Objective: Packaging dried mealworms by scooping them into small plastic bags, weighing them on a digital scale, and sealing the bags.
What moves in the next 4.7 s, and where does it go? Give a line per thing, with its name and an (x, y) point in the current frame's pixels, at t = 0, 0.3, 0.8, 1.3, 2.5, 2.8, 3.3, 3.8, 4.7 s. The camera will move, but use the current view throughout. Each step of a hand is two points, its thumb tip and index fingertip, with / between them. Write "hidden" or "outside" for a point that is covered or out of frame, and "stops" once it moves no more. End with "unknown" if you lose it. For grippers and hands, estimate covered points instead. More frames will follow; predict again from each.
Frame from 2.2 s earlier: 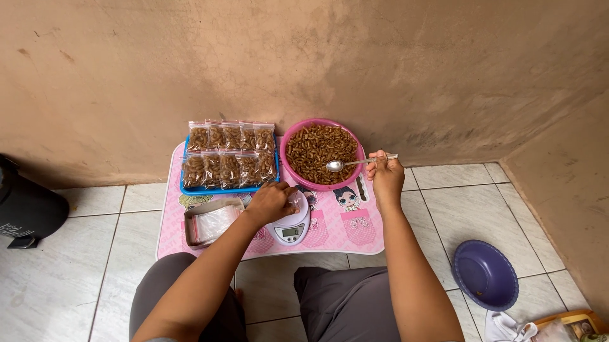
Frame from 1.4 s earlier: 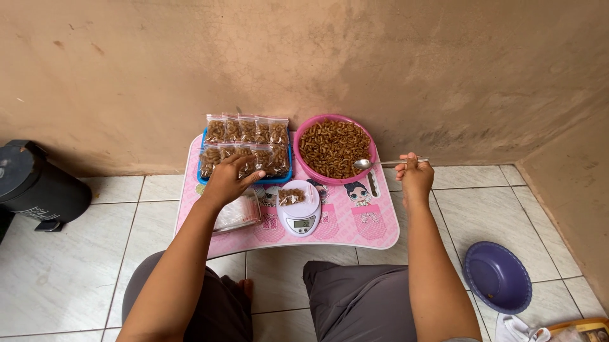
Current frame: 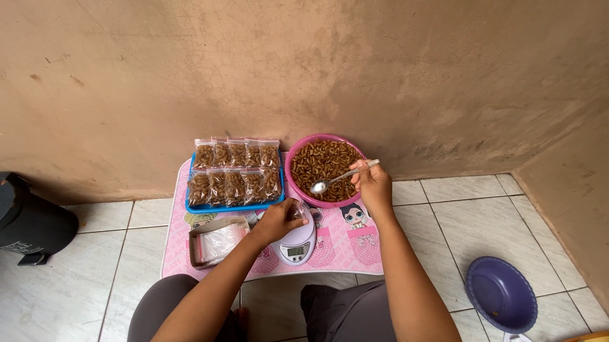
metal spoon: (344, 176) (318, 182) (320, 181) (327, 180) (374, 168) (376, 172) (360, 177) (339, 176) (350, 185)
small zip bag of mealworms: (297, 213) (294, 199) (290, 196) (288, 195) (296, 221) (288, 225) (288, 225) (288, 225) (296, 219)
left hand: (305, 224)/(298, 207) (304, 211)/(296, 194) (299, 206)/(292, 187) (299, 204)/(290, 186) (307, 233)/(297, 206) (276, 195)/(261, 177) (261, 191)/(247, 172) (260, 193)/(251, 174) (304, 224)/(300, 210)
right hand: (361, 161)/(351, 168) (329, 171)/(323, 176) (335, 166)/(325, 174) (346, 167)/(335, 172) (395, 163)/(384, 163) (397, 166)/(386, 166) (379, 168)/(368, 171) (335, 173)/(330, 179) (346, 194)/(359, 186)

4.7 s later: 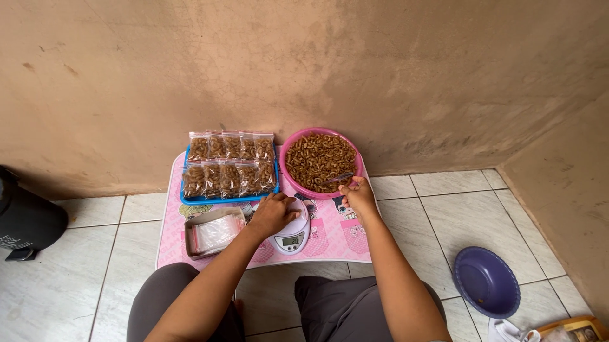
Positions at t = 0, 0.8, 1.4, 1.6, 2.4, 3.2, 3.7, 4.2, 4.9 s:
small zip bag of mealworms: (292, 210) (295, 189) (270, 153) (266, 151) (262, 156) stops
left hand: (299, 215)/(295, 201) (295, 181)/(291, 178) (274, 145)/(271, 139) (267, 142)/(266, 139) (266, 145)/(263, 139) (267, 146)/(265, 142) stops
right hand: (340, 186)/(353, 179) (285, 208)/(289, 187) (264, 165)/(266, 157) (262, 163)/(265, 152) (266, 145)/(266, 140) stops

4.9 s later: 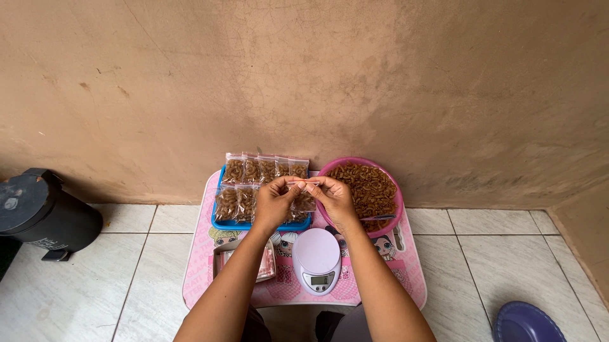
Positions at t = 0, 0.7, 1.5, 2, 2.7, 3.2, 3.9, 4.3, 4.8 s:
small zip bag of mealworms: (304, 196) (304, 195) (305, 194) (305, 195) (305, 194) (299, 191) (233, 187) (235, 193) (233, 198)
left hand: (306, 182)/(304, 179) (309, 184)/(307, 181) (305, 183)/(304, 179) (306, 182)/(303, 180) (305, 180)/(299, 179) (295, 175)/(293, 176) (234, 191)/(226, 184) (233, 198)/(227, 188) (230, 193)/(226, 186)
right hand: (303, 184)/(303, 178) (308, 183)/(307, 180) (310, 182)/(310, 180) (311, 183)/(311, 180) (312, 182)/(312, 180) (304, 186)/(305, 170) (239, 191)/(242, 187) (237, 200)/(243, 190) (246, 208)/(245, 201)

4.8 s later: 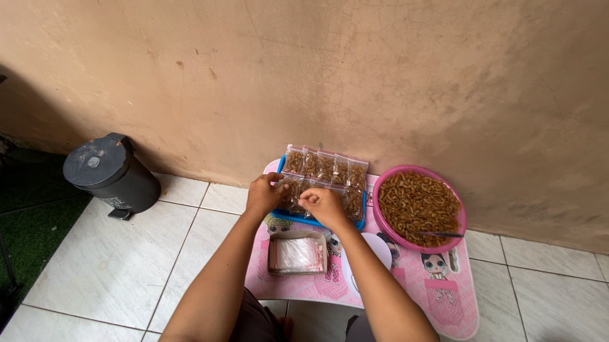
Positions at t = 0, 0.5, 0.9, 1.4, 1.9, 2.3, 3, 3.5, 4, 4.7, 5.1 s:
metal spoon: (439, 234) (439, 234) (439, 234) (439, 234) (439, 234) (439, 234) (439, 234) (439, 234) (435, 226) (430, 216) (421, 211)
small clear zip bag: hidden (292, 255) (314, 223) (370, 218) (381, 190) (388, 195) (383, 201) (391, 209) (391, 207) (370, 197) (380, 205)
left hand: (287, 187)/(283, 179) (265, 195)/(263, 185) (294, 228)/(294, 208) (361, 210)/(363, 210) (391, 197)/(383, 192) (406, 214)/(399, 206) (385, 201)/(383, 201) (398, 224)/(408, 194) (396, 216)/(398, 198) (381, 202)/(372, 183) (386, 216)/(383, 195)
right hand: (302, 204)/(301, 197) (304, 259)/(302, 256) (324, 221)/(320, 222) (391, 210)/(381, 210) (413, 209)/(414, 203) (405, 205)/(398, 206) (401, 211)/(390, 209) (395, 210)/(400, 207) (427, 209)/(432, 205) (447, 207)/(435, 211) (451, 207)/(432, 208)

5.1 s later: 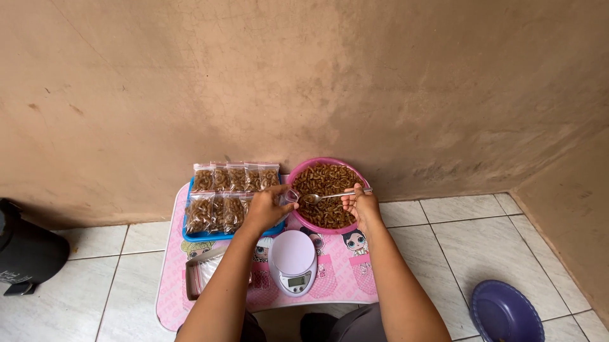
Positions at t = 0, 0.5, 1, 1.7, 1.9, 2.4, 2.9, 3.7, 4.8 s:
metal spoon: (336, 195) (335, 187) (343, 182) (340, 195) (343, 191) (336, 189) stops
right hand: (358, 184)/(344, 190) (354, 174)/(341, 182) (361, 171)/(350, 178) (358, 185)/(346, 190) (362, 180)/(350, 185) (355, 176)/(344, 183) (353, 175)/(342, 183) (346, 182)/(340, 189) (355, 177)/(344, 184)

